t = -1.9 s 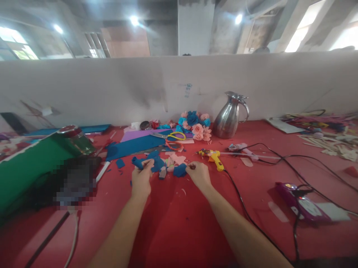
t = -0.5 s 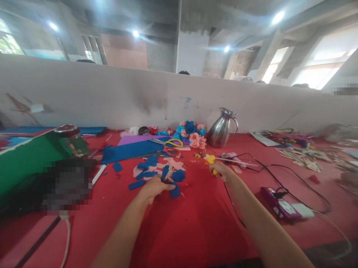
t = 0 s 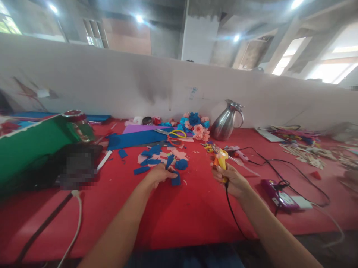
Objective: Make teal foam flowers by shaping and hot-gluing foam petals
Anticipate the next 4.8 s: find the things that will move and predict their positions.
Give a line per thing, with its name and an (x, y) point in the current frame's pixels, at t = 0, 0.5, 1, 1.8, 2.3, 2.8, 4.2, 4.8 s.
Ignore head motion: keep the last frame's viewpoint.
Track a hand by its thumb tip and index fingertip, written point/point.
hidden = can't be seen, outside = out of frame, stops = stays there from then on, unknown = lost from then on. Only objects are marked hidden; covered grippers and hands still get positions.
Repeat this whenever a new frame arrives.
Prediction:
yellow hot glue gun: (222, 159) (204, 176) (197, 179) (199, 176) (194, 178) (197, 176) (213, 160) (213, 160)
teal foam flower bud: (170, 160) (170, 160) (172, 162) (173, 163) (173, 164) (174, 163) (168, 151) (174, 146)
teal foam petal: (176, 180) (174, 180) (174, 180) (174, 179) (173, 179) (174, 178) (181, 156) (189, 148)
left hand: (179, 176)/(173, 173) (176, 175)/(173, 173) (176, 176)/(173, 175) (174, 179)/(172, 175) (174, 179)/(173, 175) (174, 179)/(172, 175) (176, 162)/(173, 159) (175, 154)/(173, 158)
right hand: (216, 169)/(214, 163) (203, 180)/(200, 187) (193, 184)/(202, 195) (196, 182)/(205, 191) (192, 184)/(198, 192) (196, 181)/(201, 188) (184, 157)/(182, 161) (191, 150)/(188, 153)

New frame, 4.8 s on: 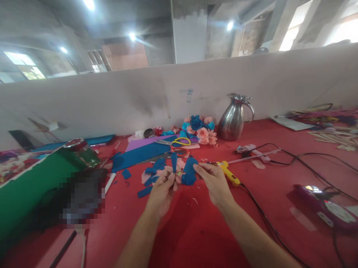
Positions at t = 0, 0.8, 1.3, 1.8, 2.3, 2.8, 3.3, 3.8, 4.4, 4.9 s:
teal foam flower bud: (174, 162) (180, 169) (184, 170) (184, 170) (184, 170) (182, 170) (184, 171) (183, 172) (185, 172) (185, 173)
left hand: (176, 172)/(175, 176) (185, 179)/(181, 179) (186, 179)/(183, 180) (183, 178)/(181, 178) (182, 178)/(179, 177) (182, 179)/(180, 176) (181, 179)/(179, 178) (181, 180)/(179, 180) (185, 183)/(184, 179) (185, 184)/(184, 181)
right hand: (193, 165)/(191, 168) (192, 167)/(188, 167) (191, 169)/(186, 169) (190, 171)/(184, 169) (194, 166)/(189, 169) (183, 179)/(180, 176) (183, 180)/(179, 177) (182, 182)/(179, 179) (182, 184)/(180, 183) (181, 186)/(181, 182)

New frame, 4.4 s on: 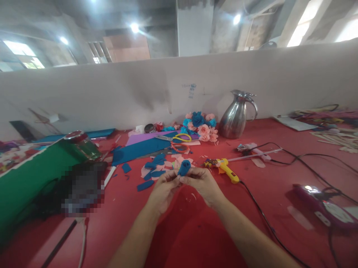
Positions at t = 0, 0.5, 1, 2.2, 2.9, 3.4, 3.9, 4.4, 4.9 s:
left hand: (184, 178)/(184, 174) (184, 179)/(183, 176) (183, 177)/(180, 176) (181, 174)/(180, 174) (180, 176)/(178, 168) (177, 172)/(178, 170) (180, 175)/(178, 170) (180, 176)/(179, 174) (180, 175)/(181, 173)
right hand: (181, 179)/(179, 177) (180, 181)/(180, 177) (184, 178)/(183, 168) (181, 176)/(180, 174) (181, 175)/(180, 175) (179, 176)/(178, 176) (179, 177)/(179, 177) (178, 178)/(179, 180) (180, 178)/(182, 178)

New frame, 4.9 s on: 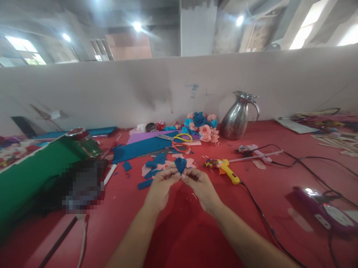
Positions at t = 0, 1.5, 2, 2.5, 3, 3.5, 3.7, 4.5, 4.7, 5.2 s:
yellow hot glue gun: (225, 166) (225, 166) (225, 166) (225, 166) (225, 166) (225, 166) (225, 166) (222, 163) (221, 159) (210, 162)
teal foam flower bud: (181, 165) (190, 173) (183, 164) (180, 161) (185, 161) (185, 162) (184, 161) (176, 158) stops
left hand: (182, 174)/(183, 172) (187, 180)/(188, 179) (183, 175)/(181, 171) (182, 173)/(180, 173) (185, 173)/(185, 173) (185, 174)/(183, 174) (185, 174)/(183, 173) (178, 170)/(177, 170) stops
right hand: (182, 177)/(183, 177) (194, 166)/(192, 162) (189, 168)/(189, 172) (185, 175)/(182, 174) (187, 172)/(187, 174) (187, 172)/(186, 174) (187, 172)/(186, 174) (224, 174)/(224, 173) (215, 169)/(216, 166) (206, 168)/(205, 170)

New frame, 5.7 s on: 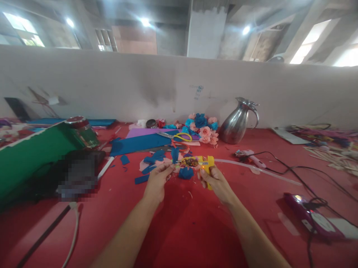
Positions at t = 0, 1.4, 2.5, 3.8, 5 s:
teal foam flower bud: (175, 155) (175, 155) (175, 154) (176, 155) (178, 172)
left hand: (176, 166)/(175, 167) (177, 166)/(174, 166) (177, 166)/(174, 166) (177, 167)/(174, 166) (182, 174)/(181, 172)
right hand: (201, 169)/(199, 170) (201, 170)/(201, 173) (202, 170)/(201, 172) (202, 170)/(201, 172) (206, 167)/(209, 171)

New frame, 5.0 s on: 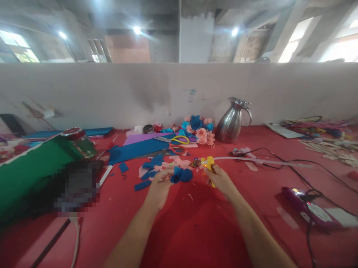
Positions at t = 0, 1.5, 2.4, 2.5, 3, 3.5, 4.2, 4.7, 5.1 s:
yellow hot glue gun: (209, 163) (218, 164) stops
teal foam flower bud: (176, 176) (188, 177) (189, 176) (188, 176) (188, 175) (182, 165) (185, 169) stops
left hand: (180, 177)/(179, 176) (187, 183)/(185, 183) (188, 183)/(185, 183) (188, 183)/(186, 184) (186, 182)/(184, 182) (182, 175)/(181, 175) stops
right hand: (204, 168)/(208, 173) (192, 171)/(186, 170) (189, 177)/(190, 184) (190, 178)/(188, 182) (193, 171)/(189, 168) (197, 166)/(196, 165) (188, 175)/(190, 178) (188, 177)/(185, 179) (186, 177)/(185, 176)

